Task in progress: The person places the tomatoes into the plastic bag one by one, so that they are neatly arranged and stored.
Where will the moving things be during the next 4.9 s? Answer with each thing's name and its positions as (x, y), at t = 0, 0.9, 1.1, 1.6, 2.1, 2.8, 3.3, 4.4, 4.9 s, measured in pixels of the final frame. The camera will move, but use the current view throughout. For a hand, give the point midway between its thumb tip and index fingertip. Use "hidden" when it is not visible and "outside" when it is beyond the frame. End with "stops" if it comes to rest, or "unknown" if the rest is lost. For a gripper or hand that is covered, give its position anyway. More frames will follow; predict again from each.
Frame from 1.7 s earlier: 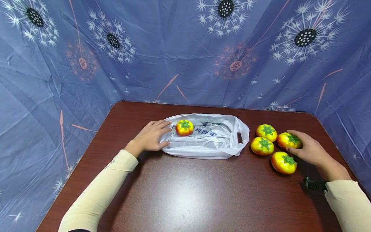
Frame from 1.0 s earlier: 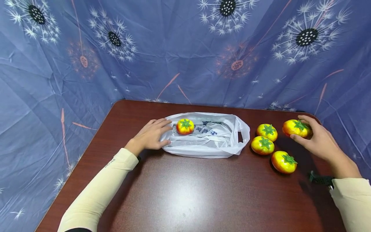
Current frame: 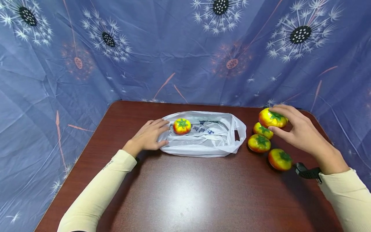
yellow-red tomato: (273, 119) (246, 127) (239, 130) (223, 134) (217, 133) (208, 126) (203, 123) (201, 127) (200, 127)
right hand: (274, 119) (247, 131) (240, 135) (224, 139) (217, 138) (207, 131) (202, 126) (201, 128) (200, 129)

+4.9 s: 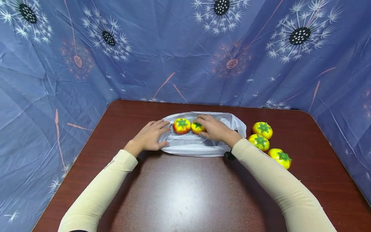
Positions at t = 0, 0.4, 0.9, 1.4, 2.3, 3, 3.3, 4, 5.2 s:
right hand: (199, 128) (199, 127) (198, 128) (198, 128) (201, 127) (226, 129) (245, 128) (276, 140) (280, 155)

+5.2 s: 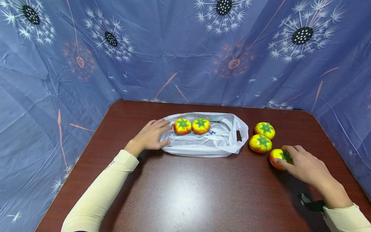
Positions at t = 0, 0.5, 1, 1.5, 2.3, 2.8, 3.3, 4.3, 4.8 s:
yellow-red tomato: (281, 159) (279, 157) (280, 157) (281, 158) (290, 153) (291, 145) (282, 136) (244, 130) (231, 128)
right hand: (283, 155) (280, 156) (282, 157) (282, 158) (292, 154) (293, 148) (284, 139) (245, 134) (232, 132)

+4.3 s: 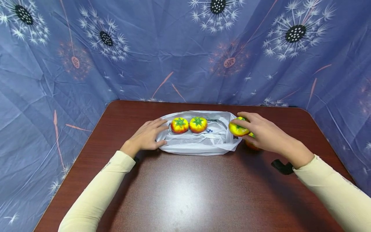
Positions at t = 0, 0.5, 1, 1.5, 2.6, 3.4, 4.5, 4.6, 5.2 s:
yellow-red tomato: (240, 127) (227, 125) (222, 126) (218, 120) (217, 123) stops
right hand: (242, 131) (228, 130) (224, 129) (220, 123) stops

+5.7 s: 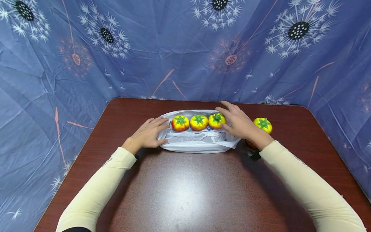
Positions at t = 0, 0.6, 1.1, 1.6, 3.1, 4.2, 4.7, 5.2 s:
yellow-red tomato: (262, 126) (262, 126) (262, 126) (262, 126) (262, 126) (261, 126) (268, 122) (271, 116)
right hand: (222, 117) (248, 113) (264, 120) (266, 122) (267, 125) (265, 125) (270, 121) (273, 116)

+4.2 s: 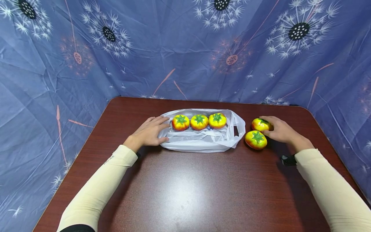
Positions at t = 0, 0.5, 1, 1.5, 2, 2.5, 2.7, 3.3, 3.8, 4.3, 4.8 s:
yellow-red tomato: (261, 126) (268, 122) (271, 115) (260, 112) (242, 116) (223, 121) (216, 125) (203, 129) (195, 133) (192, 134) (190, 136)
right hand: (265, 125) (270, 121) (273, 116) (262, 113) (244, 117) (225, 122) (218, 126) (205, 130) (196, 134) (193, 135) (191, 137)

